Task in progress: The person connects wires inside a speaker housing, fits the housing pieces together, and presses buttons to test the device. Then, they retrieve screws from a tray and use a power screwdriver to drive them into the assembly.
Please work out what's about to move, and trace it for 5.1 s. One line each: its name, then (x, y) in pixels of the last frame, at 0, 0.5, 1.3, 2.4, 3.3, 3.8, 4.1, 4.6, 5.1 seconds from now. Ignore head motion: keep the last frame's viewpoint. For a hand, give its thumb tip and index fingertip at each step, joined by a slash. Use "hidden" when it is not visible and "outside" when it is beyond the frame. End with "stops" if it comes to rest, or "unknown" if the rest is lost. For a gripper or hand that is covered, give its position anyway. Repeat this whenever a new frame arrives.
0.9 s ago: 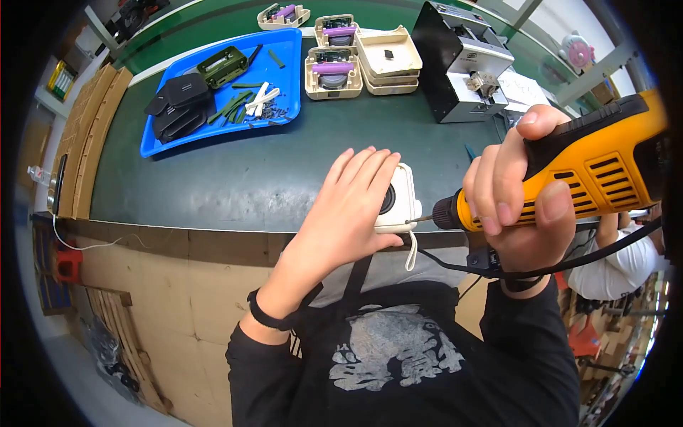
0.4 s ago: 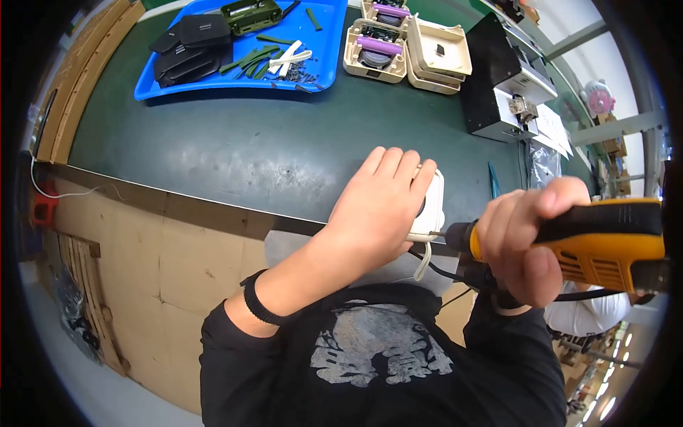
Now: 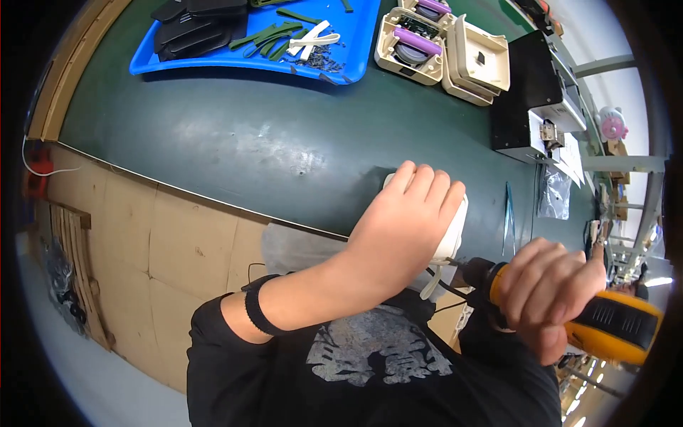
yellow and black power screwdriver: (571, 310) (592, 318) (643, 311) (648, 314) (640, 339) (631, 343) (628, 344) (626, 357) (648, 300)
left hand: (418, 233)/(447, 181) (420, 255)/(455, 186) (350, 57)/(344, 53) (331, 56)/(330, 53) (443, 285)/(479, 266) (434, 281)/(477, 263) (431, 281)/(479, 261) (435, 268)/(487, 248) (423, 263)/(428, 169)
right hand: (531, 345)/(561, 314) (533, 341)/(559, 312) (640, 322)/(653, 264) (641, 323)/(653, 265) unknown

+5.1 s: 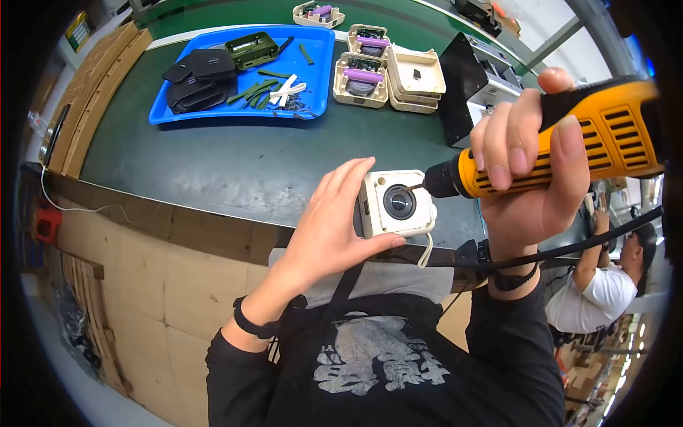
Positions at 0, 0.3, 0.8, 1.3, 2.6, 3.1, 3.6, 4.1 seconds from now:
yellow and black power screwdriver: (555, 144) (518, 112) (450, 105) (401, 118) (628, 183) (635, 192) (631, 188) (602, 201)
left hand: (391, 236)/(372, 158) (390, 236)/(373, 165) (387, 237)/(369, 166) (384, 236)/(368, 164) (304, 103)/(308, 96) (308, 103)/(308, 100) (305, 103)/(304, 101) (314, 73)/(310, 66)
right hand: (575, 130)/(530, 54) (517, 93)/(471, 36) (413, 105)/(402, 60) (394, 119)/(408, 92) (622, 191)/(601, 134) (617, 202)/(601, 153) (614, 199)/(599, 149) (620, 199)/(603, 146)

